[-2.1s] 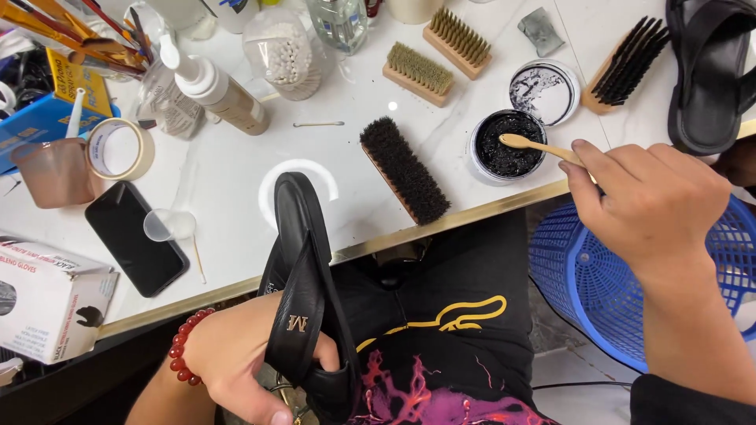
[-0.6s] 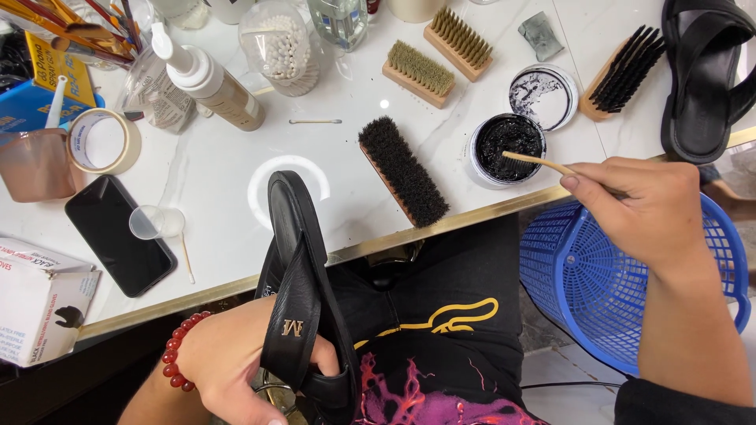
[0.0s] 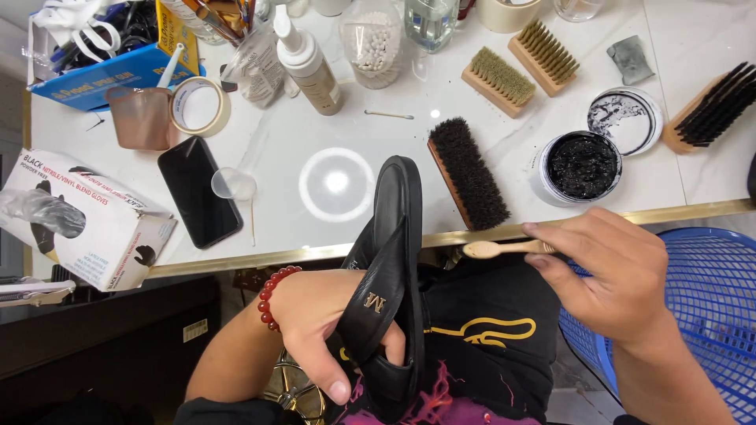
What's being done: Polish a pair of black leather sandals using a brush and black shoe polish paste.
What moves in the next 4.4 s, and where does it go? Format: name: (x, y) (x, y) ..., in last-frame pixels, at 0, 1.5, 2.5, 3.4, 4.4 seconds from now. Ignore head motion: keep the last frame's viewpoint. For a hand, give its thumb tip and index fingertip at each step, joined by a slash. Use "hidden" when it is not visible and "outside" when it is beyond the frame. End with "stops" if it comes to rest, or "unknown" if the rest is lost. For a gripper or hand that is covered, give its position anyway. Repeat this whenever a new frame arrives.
black leather sandal with gold emblem: (390, 281) (374, 306) (372, 307) (373, 306) (350, 299)
wooden toothbrush-style polish brush: (526, 247) (467, 273) (464, 279) (455, 301) (441, 288)
left hand: (340, 403)/(378, 379) outside/(341, 409) outside/(346, 413) (279, 418)/(343, 406) (280, 364)/(329, 365)
right hand: (529, 256)/(537, 228) (485, 249)/(486, 226) (482, 271)/(481, 253) (470, 296)/(468, 273) (425, 293)/(412, 263)

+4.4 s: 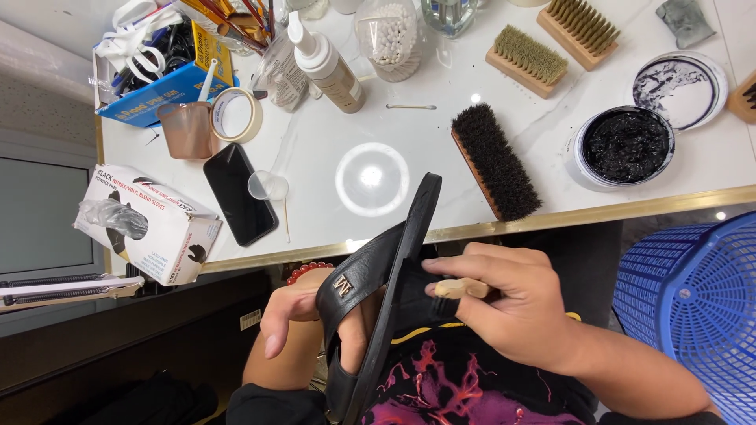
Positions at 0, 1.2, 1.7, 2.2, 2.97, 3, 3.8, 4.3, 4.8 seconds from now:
black leather sandal with gold emblem: (378, 293) (386, 290) (392, 290) (391, 292) (384, 288) (385, 288) (388, 287) (389, 273) (373, 290)
wooden toothbrush-style polish brush: (463, 288) (446, 293) (431, 308) (444, 279) (459, 333) (456, 332) (427, 306) (439, 287) (505, 250)
left hand: (310, 353)/(358, 355) (291, 345)/(360, 357) (293, 337)/(368, 354) (287, 339)/(370, 365) (295, 311)/(362, 334) (295, 312)/(356, 331) (298, 303)/(369, 322) (296, 313)/(371, 332) (268, 324)/(344, 352)
right hand: (447, 292)/(432, 262) (416, 282)/(413, 259) (417, 278)/(427, 266) (428, 287)/(429, 273) (413, 278)/(415, 264) (413, 276)/(417, 262) (422, 264)/(426, 250) (438, 287)/(440, 272) (474, 266)/(487, 259)

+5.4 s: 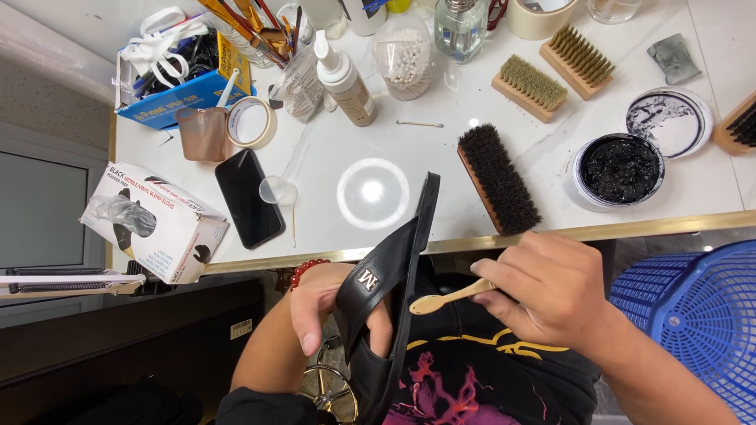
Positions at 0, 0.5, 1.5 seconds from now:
wooden toothbrush-style polish brush: (470, 289) (469, 332) (498, 315)
right hand: (472, 281)/(484, 258) (477, 315)/(479, 283) (494, 294)/(511, 269)

